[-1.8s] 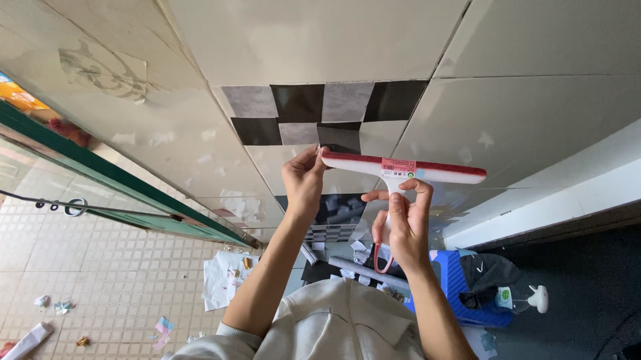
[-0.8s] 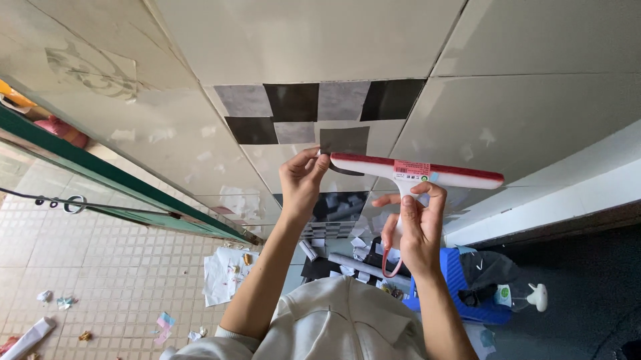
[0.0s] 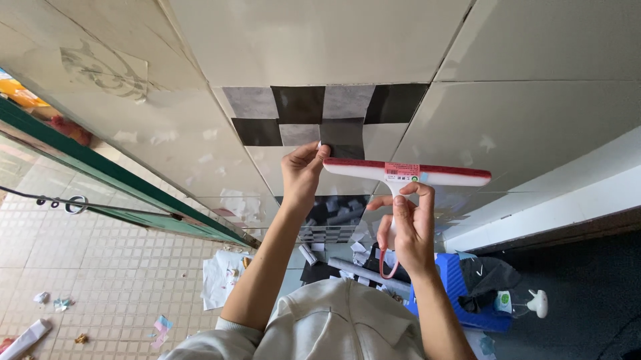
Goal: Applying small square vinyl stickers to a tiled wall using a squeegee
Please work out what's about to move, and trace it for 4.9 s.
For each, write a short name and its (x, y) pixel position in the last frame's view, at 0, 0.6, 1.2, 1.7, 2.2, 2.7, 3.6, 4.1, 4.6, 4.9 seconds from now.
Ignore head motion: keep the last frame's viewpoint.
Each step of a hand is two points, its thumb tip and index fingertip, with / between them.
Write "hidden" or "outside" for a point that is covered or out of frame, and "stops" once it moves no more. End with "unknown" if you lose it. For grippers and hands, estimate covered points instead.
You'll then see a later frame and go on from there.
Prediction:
red and white squeegee: (400, 181) (397, 178) (376, 151) (379, 149) (379, 144) (381, 137) (380, 136) (379, 144) (373, 167) (370, 170)
white sticker backing paper: hidden hidden hidden hidden hidden hidden (343, 175) (341, 168) (321, 247) (309, 251)
left hand: (327, 146)/(330, 143) (326, 148)/(327, 145) (330, 147)/(331, 145) (328, 146)/(329, 145) (327, 146)/(329, 144) (328, 147)/(328, 144) (329, 153)/(327, 154) (331, 174)/(324, 176) (317, 239)/(316, 240) (310, 250)/(309, 253)
right hand: (403, 201)/(404, 193) (400, 198)/(401, 190) (379, 168)/(376, 162) (380, 165)/(377, 160) (379, 161)/(375, 155) (383, 153)/(380, 147) (380, 152)/(376, 147) (378, 161)/(374, 156) (372, 180)/(368, 175) (371, 183)/(366, 179)

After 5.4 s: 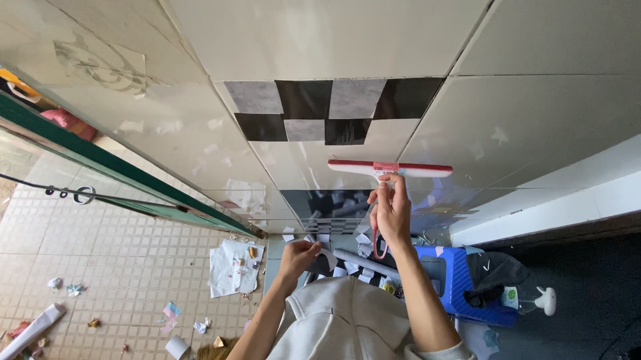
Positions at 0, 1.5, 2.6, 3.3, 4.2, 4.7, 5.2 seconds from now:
red and white squeegee: (385, 173) (445, 196) (431, 196) (353, 190) (399, 137) (393, 174) (406, 146)
left hand: (321, 243)/(321, 248) (357, 153)/(363, 148) (326, 153)/(323, 151) (327, 183)/(333, 182) (371, 130)/(383, 141) (372, 167)/(379, 177) (379, 134)/(387, 147)
right hand: (383, 186)/(380, 180) (421, 203)/(423, 204) (409, 207)/(410, 208) (362, 204)/(377, 195) (394, 136)/(393, 147) (390, 171)/(389, 188) (395, 138)/(394, 159)

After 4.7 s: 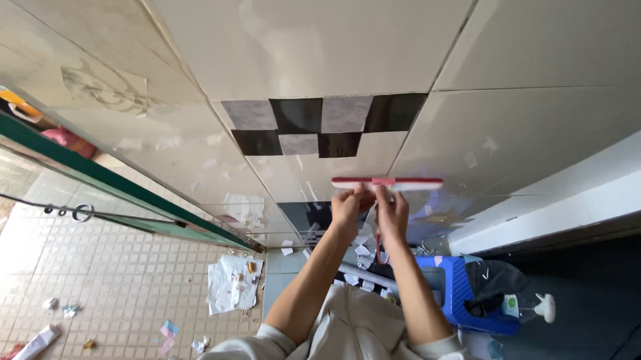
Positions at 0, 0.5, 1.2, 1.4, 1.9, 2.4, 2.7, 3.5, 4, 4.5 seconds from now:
red and white squeegee: (384, 187) (392, 160) (398, 150) (395, 157) (396, 173) (395, 170) (395, 171) (409, 176) (409, 178) (389, 183)
left hand: (362, 182)/(370, 191) (366, 151)/(375, 162) (362, 144)/(378, 159) (363, 145)/(379, 161) (365, 165)/(379, 179) (363, 162)/(376, 175) (357, 158)/(373, 170) (372, 167)/(380, 180) (376, 172)/(377, 179) (355, 168)/(360, 179)
right hand: (380, 185)/(380, 201) (382, 153)/(382, 173) (389, 150)/(388, 171) (386, 152)/(385, 173) (389, 169)/(388, 191) (388, 168)/(387, 188) (383, 165)/(385, 187) (392, 173)/(404, 205) (389, 173)/(402, 203) (369, 175)/(382, 206)

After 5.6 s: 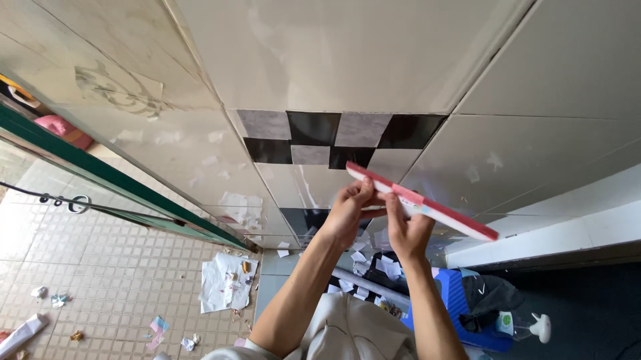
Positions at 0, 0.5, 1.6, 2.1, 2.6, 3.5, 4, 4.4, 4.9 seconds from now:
red and white squeegee: (408, 203) (414, 176) (381, 195) (385, 223) (391, 233) (365, 247) (366, 244) (375, 244) (357, 250)
left hand: (371, 172)/(382, 188) (315, 255)/(312, 263) unknown
right hand: (388, 191)/(386, 207) (412, 175)/(401, 195) (375, 197)/(372, 210) (380, 225)/(377, 236) (385, 240)/(382, 245) (365, 264)/(383, 258) (353, 269)/(351, 253) (357, 267)/(360, 259) (343, 272)/(341, 273)

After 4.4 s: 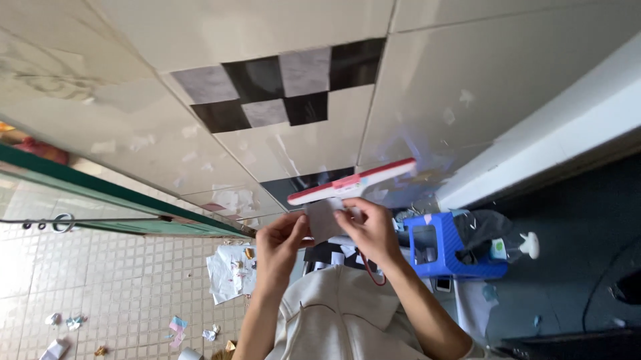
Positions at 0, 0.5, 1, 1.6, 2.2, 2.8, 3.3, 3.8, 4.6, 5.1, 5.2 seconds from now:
red and white squeegee: (350, 190) (332, 198) (339, 194) (342, 192) (365, 193) (365, 222) (359, 220) (355, 217) (359, 223) stops
grey square vinyl sticker: (324, 219) (312, 228) (322, 224) (309, 214) (326, 200) (326, 202) (321, 202) (319, 208) stops
left hand: (307, 218)/(311, 215) (299, 225)/(303, 224) (302, 226)/(307, 223) (293, 223)/(295, 220) (326, 229)/(319, 236) (321, 232)/(328, 234) (318, 231)/(324, 233) (316, 232)/(322, 235) (321, 239)/(325, 235) stops
right hand: (335, 214)/(338, 207) (322, 221)/(321, 223) (332, 218)/(328, 224) (330, 225)/(330, 213) (338, 211)/(337, 202) (331, 223)/(322, 218) (328, 222)/(317, 217) (329, 227)/(316, 219) (328, 227)/(319, 221) (334, 227)/(318, 223) (334, 227)/(318, 223)

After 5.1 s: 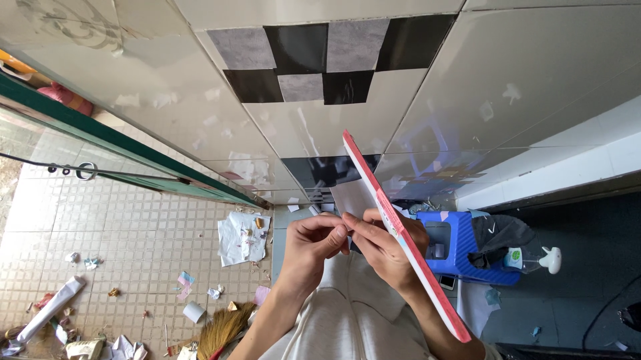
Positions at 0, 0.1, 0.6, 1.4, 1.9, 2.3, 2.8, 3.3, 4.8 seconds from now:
red and white squeegee: (389, 219) (388, 219) (392, 221) (392, 201) (390, 199) (389, 198) (391, 199) (392, 198) (401, 199)
grey square vinyl sticker: (352, 198) (351, 198) (353, 198) (339, 215) (337, 216) (338, 215) (340, 215) (343, 216) (348, 211)
left hand: (346, 227)/(349, 225) (348, 228)/(349, 226) (341, 225)/(347, 223) (348, 231)/(339, 231) (352, 232)/(342, 233) (355, 235)/(343, 235) (357, 236)/(346, 236) (360, 236)/(350, 236) (364, 251)/(350, 232)
right hand: (359, 220)/(344, 215) (359, 220)/(344, 215) (359, 223)/(345, 221) (358, 237)/(350, 231) (363, 242)/(357, 236) (364, 244)/(358, 237) (365, 246)/(358, 238) (367, 247)/(362, 239) (363, 239)/(358, 235)

